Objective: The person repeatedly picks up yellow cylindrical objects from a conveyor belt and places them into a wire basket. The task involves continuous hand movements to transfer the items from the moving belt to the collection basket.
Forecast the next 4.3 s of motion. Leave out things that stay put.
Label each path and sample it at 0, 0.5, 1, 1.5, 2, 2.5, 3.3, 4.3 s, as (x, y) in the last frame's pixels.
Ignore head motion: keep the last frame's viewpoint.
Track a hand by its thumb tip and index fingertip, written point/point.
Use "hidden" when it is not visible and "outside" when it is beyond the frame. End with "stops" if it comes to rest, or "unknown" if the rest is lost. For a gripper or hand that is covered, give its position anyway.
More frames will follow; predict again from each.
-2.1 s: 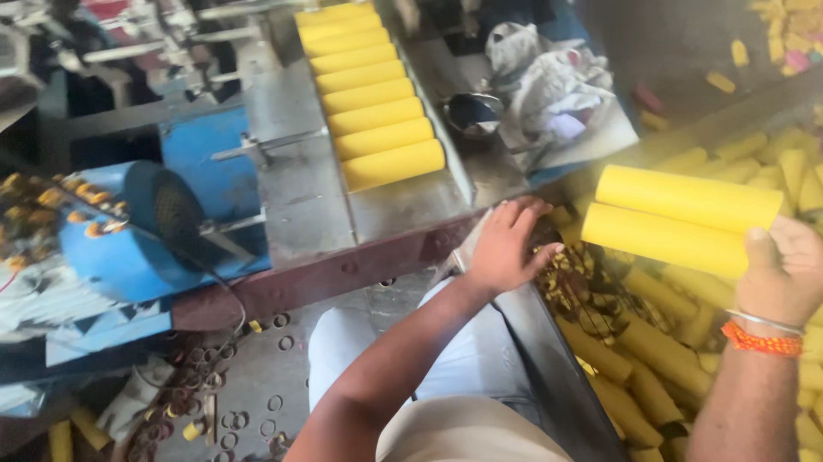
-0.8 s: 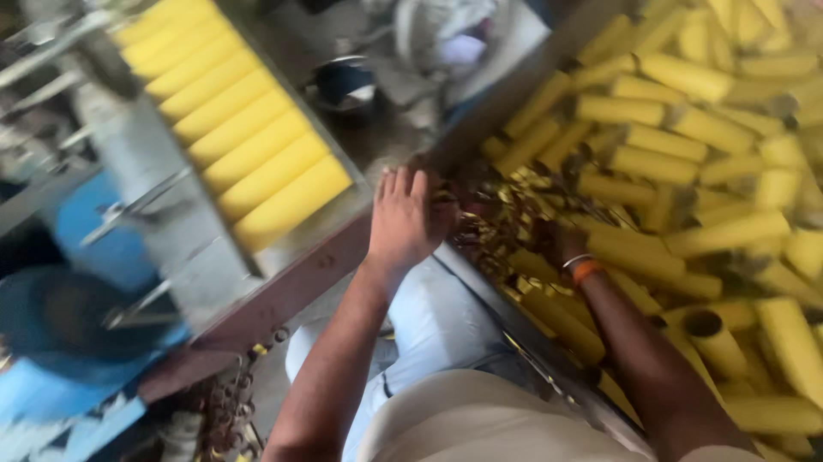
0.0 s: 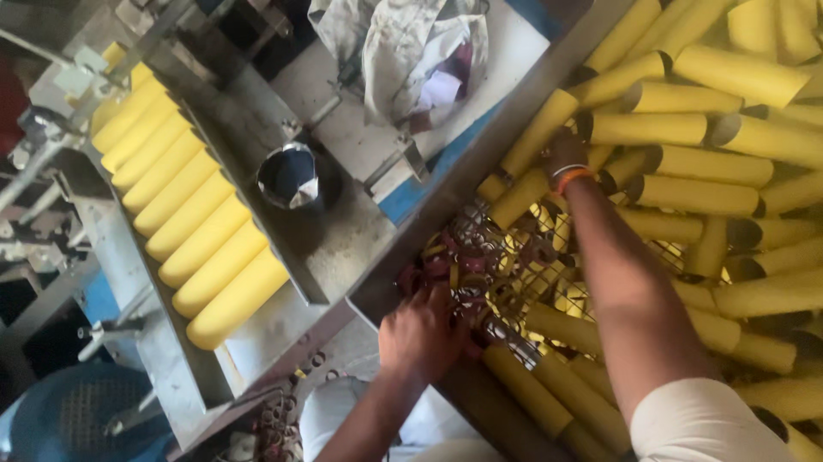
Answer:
pair of yellow tubes: (530, 164) (546, 184) (600, 257) (265, 311) (277, 300) (223, 295) stops
pair of yellow tubes: hidden hidden hidden hidden hidden (592, 324) (587, 278) (229, 350)
left hand: (467, 315)/(445, 292) (480, 319)/(464, 292) (481, 360)/(458, 315) (311, 380)/(201, 352) (320, 326)/(261, 285) (481, 372)/(467, 319) (487, 370)/(475, 329) (283, 396)/(222, 377)
right hand: (542, 146)/(555, 120) (566, 159)/(573, 137) (688, 229)/(692, 218) (292, 271)/(275, 251) (510, 271)/(513, 256) (631, 309)/(661, 292) (642, 265)/(647, 243) (246, 313)/(227, 295)

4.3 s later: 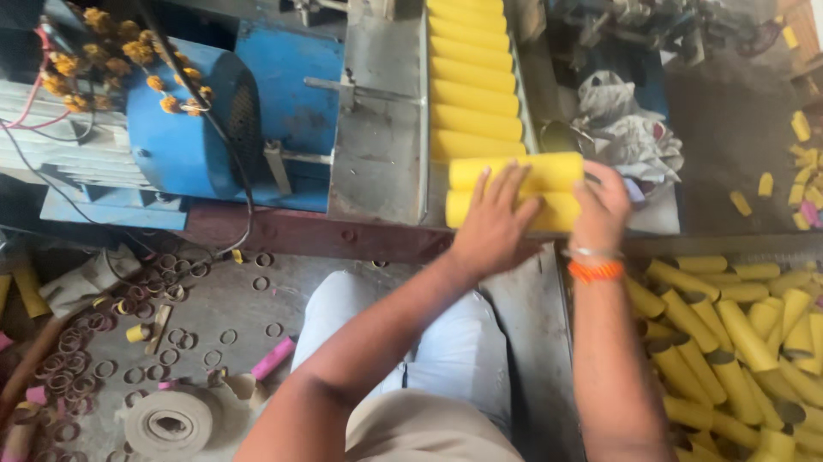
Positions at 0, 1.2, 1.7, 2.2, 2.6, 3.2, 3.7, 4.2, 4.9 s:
pair of yellow tubes: (514, 190) (485, 139) stops
pair of yellow tubes: hidden (604, 297) (605, 296) (640, 373) (659, 271) (487, 182) (479, 132) stops
pair of yellow tubes: hidden hidden hidden hidden hidden hidden (581, 384) (561, 378) (546, 382)
left hand: (537, 250)/(536, 201) (605, 328)/(605, 304) (616, 330)/(611, 309) (605, 335)/(605, 309) (593, 307)/(607, 269) (481, 224)/(491, 151) (601, 326)/(632, 276) (581, 353)/(589, 321) (591, 348)/(594, 319)
right hand: (572, 185)/(577, 165) (572, 309)/(588, 283) (617, 319)/(636, 317) (667, 394)/(694, 389) (718, 299)/(752, 278) (538, 180)/(544, 169) (615, 380)/(617, 375) (587, 396)/(615, 395) (565, 405)/(583, 400)

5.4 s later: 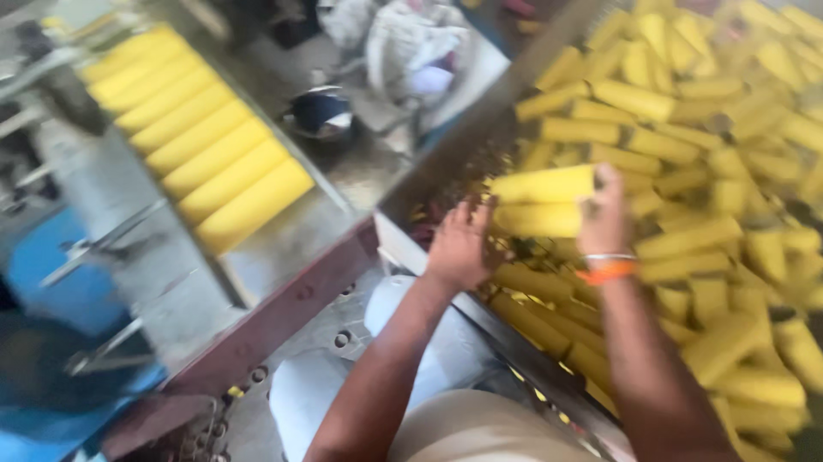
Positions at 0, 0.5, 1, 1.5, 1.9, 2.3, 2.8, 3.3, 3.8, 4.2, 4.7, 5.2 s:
pair of yellow tubes: (543, 201) (307, 225) (257, 234) (218, 196) stops
pair of yellow tubes: hidden hidden hidden (571, 243) (551, 242) (557, 243) (483, 191) (241, 266) (244, 251) (265, 198) stops
left hand: (509, 256)/(488, 192) (373, 257)/(317, 170) (325, 257)/(266, 193) (491, 273)/(485, 223) (474, 265)/(475, 214) (477, 258)/(472, 209) (486, 256)/(464, 189) (344, 263)/(265, 194) (326, 250)/(269, 192) (464, 251)/(455, 208) (456, 247)/(446, 213) (451, 239)/(443, 218)
right hand: (580, 196)/(600, 168) (376, 178)/(370, 143) (415, 206)/(412, 189) (528, 268)/(539, 253) (588, 228)/(610, 204) (586, 210)/(584, 199) (550, 163)/(553, 136) (324, 191)/(312, 166) (421, 189)/(418, 181) (515, 273)/(517, 256) (472, 279)/(471, 276) (475, 293)/(472, 289)

